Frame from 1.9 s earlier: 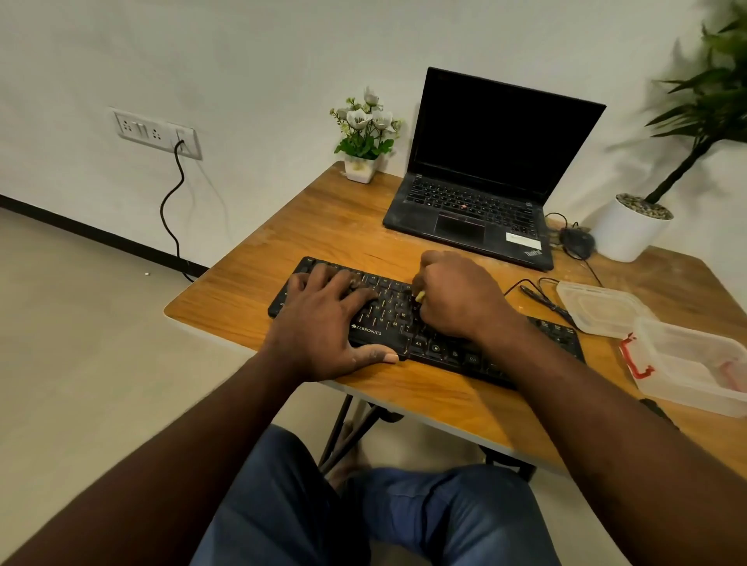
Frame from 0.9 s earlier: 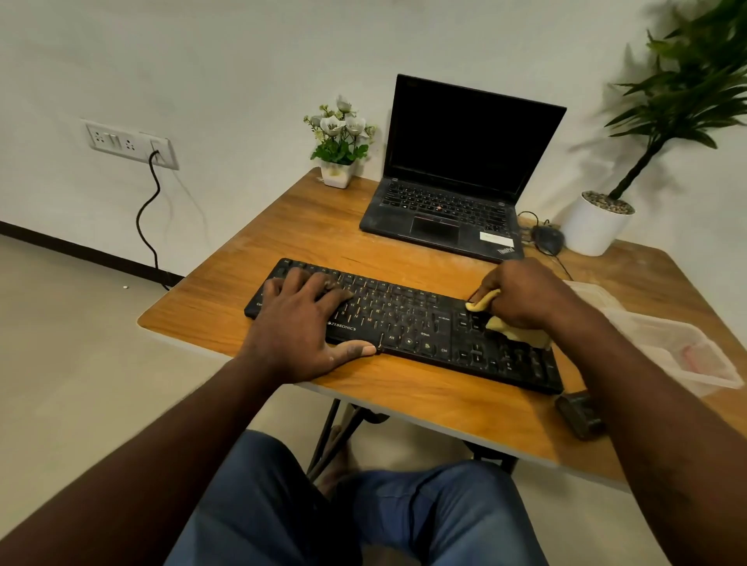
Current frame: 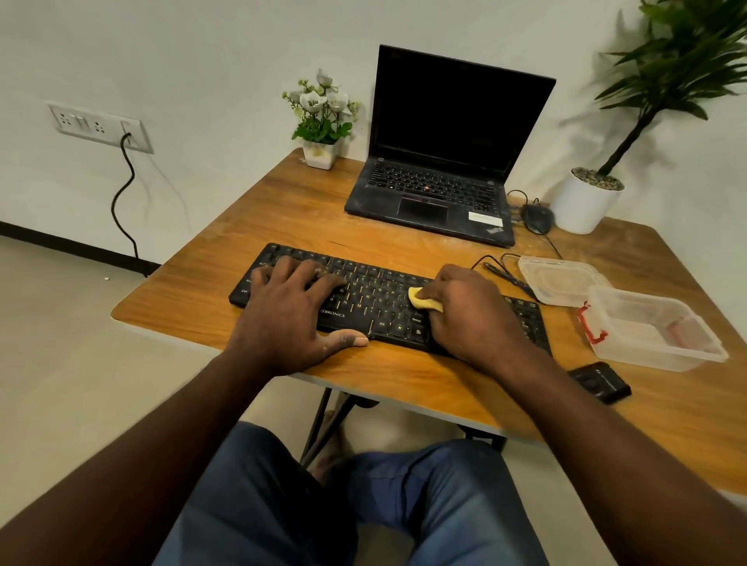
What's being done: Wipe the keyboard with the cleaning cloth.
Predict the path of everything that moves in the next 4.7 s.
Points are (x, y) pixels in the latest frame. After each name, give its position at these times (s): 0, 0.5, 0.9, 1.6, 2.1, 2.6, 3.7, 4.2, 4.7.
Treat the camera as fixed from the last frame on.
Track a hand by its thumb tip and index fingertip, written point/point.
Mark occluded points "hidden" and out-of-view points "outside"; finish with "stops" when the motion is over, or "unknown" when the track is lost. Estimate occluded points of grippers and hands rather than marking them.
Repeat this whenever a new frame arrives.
yellow cleaning cloth: (425, 302) (351, 332) (500, 349) (454, 327) (451, 328) (453, 333) (481, 334) (485, 337) (478, 347)
left hand: (365, 331)/(337, 275) (357, 331)/(334, 274) (365, 332)/(336, 272) (419, 353)/(410, 331) (418, 352)/(408, 330) (419, 353)/(408, 333) (433, 357)/(408, 339) stops
right hand: (430, 307)/(415, 285) (369, 348)/(347, 328) (502, 355)/(482, 325) (463, 333)/(443, 307) (461, 335)/(438, 315) (470, 338)/(442, 323) (489, 336)/(466, 317) (486, 349)/(480, 321) (487, 352)/(477, 330)

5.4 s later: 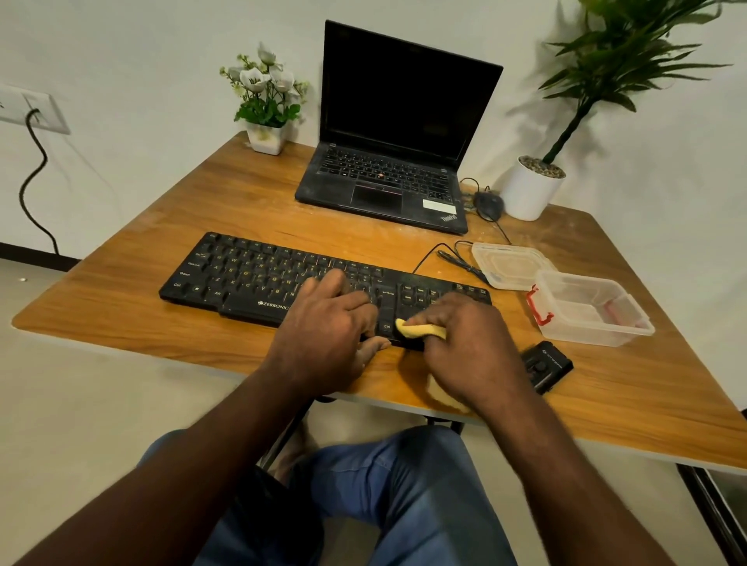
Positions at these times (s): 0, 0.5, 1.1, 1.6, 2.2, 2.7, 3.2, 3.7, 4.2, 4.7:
yellow cleaning cloth: (427, 334) (406, 325) (455, 350) (445, 360) (448, 373) (436, 383) (455, 375) (451, 313) (447, 335) (447, 344)
right hand: (430, 333)/(409, 309) (399, 328)/(389, 308) (460, 353)/(443, 332) (440, 360)/(441, 333) (449, 338)/(441, 328) (438, 361)/(440, 335) (456, 361)/(452, 336) (445, 282)/(447, 270) (442, 302)/(441, 309) (439, 307)/(437, 304)

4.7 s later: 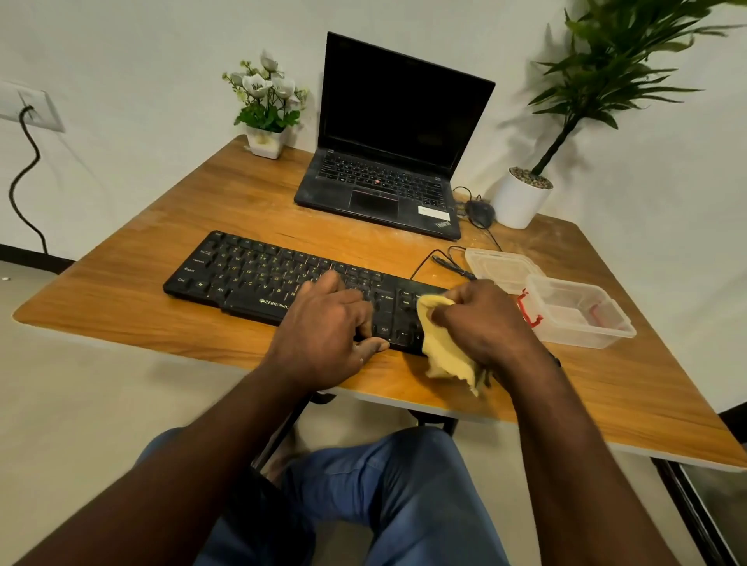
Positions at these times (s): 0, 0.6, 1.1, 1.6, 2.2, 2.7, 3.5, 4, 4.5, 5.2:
yellow cleaning cloth: (444, 343) (401, 328) (423, 309) (387, 280) (358, 276) (416, 279) (335, 265) (375, 278) (427, 316) (419, 356)
left hand: (390, 343)/(366, 338) (388, 346)/(363, 338) (390, 344)/(365, 338) (389, 344)/(363, 338) (383, 342)/(365, 334) (381, 338)/(365, 331) (382, 336)/(354, 332) (382, 333)/(354, 331) (379, 335)/(353, 329) (384, 327)/(356, 323)
right hand: (436, 307)/(434, 304) (393, 294)/(396, 300) (417, 275)/(415, 267) (391, 285)/(389, 281) (342, 254)/(323, 254) (389, 262)/(376, 262) (337, 262)/(330, 264) (356, 264)/(335, 262) (426, 289)/(421, 268) (443, 323)/(433, 313)

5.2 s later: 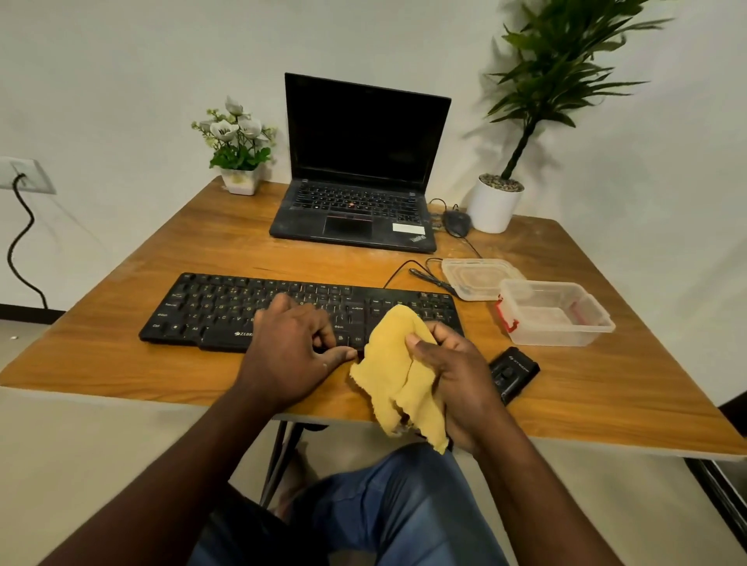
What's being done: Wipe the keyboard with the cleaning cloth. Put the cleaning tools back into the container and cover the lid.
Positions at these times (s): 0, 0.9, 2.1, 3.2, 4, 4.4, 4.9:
black keyboard: (303, 317) (303, 317) (339, 276) (347, 265) stops
yellow cleaning cloth: (399, 373) (378, 397) (413, 394) (408, 396) (443, 313) (457, 322) (448, 327)
left hand: (356, 350)/(327, 349) (357, 342)/(339, 339) (339, 296)/(318, 281) (396, 338)/(380, 346) (474, 268)/(453, 265) (492, 280)/(465, 262) (456, 283)/(447, 269)
right hand: (410, 340)/(401, 331) (382, 383)/(366, 345) (422, 304)/(427, 289) (411, 374)/(411, 355) (487, 311)/(477, 307) (458, 343)/(470, 291) (476, 333)/(478, 306)

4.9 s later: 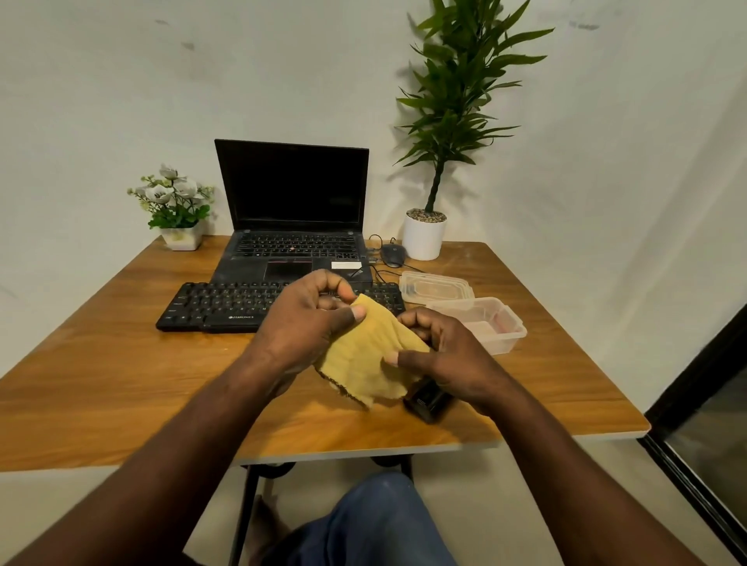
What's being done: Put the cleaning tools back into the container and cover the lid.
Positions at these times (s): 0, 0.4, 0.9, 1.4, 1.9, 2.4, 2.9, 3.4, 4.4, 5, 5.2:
yellow cleaning cloth: (371, 351) (372, 357) (403, 358) (412, 364) (417, 338) (471, 307) (470, 316) (466, 332) (464, 336) (463, 340) (459, 340)
left hand: (361, 310)/(351, 300) (368, 324)/(361, 308) (405, 340)/(387, 333) (420, 344)/(405, 336) (399, 311)/(403, 304) (435, 296)/(436, 287) (459, 321)/(455, 312) (465, 304)/(445, 303) (442, 327)/(435, 308) (441, 337)/(435, 318) (437, 338)/(436, 318)
right hand: (386, 353)/(388, 328) (375, 332)/(384, 328) (415, 316)/(408, 317) (430, 321)/(418, 316) (454, 335)/(450, 335) (504, 292)/(508, 285) (488, 316)/(494, 309) (490, 321)/(486, 321) (485, 331)/(481, 326) (483, 338)/(475, 323) (482, 338)/(476, 323)

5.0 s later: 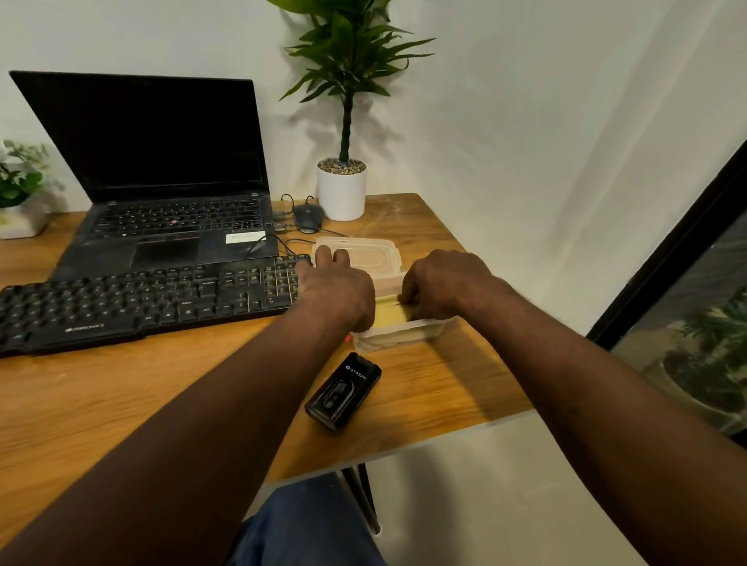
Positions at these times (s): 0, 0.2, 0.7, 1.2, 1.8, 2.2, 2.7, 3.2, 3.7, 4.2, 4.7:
yellow cleaning cloth: (390, 313) (386, 314) (369, 314) (374, 312) (374, 312) (374, 312) (374, 312) (374, 312) hidden hidden hidden
black cleaning tool case: (343, 391) (343, 391) (343, 391) (353, 389) (378, 298) (374, 313) (366, 309) stops
clear plastic lid: (358, 256) (358, 256) (358, 256) (358, 256) (358, 256) (358, 256) (357, 257) (371, 243) (373, 292) (366, 303) (369, 287)
clear plastic container with red clips: (397, 314) (397, 314) (397, 314) (397, 314) (397, 314) (397, 314) (397, 314) (397, 314) (397, 314) (397, 314) (346, 314)
left hand: (358, 318)/(352, 294) (354, 320)/(353, 293) (354, 325)/(316, 333) (339, 424)/(343, 368) (367, 314)/(365, 276) (362, 305)/(355, 291) (307, 250)/(308, 251) (319, 233)/(316, 211) (313, 312)/(307, 274) (336, 338)/(312, 294) (351, 320)/(324, 287)
right hand: (407, 313)/(398, 295) (406, 313)/(400, 295) (386, 316)/(378, 300) (381, 402)/(352, 348) (407, 311)/(394, 281) (400, 299)/(399, 292) (406, 255)/(409, 255) (416, 261)/(420, 245) (440, 308)/(433, 284) (430, 313)/(430, 298) (434, 285)/(425, 277)

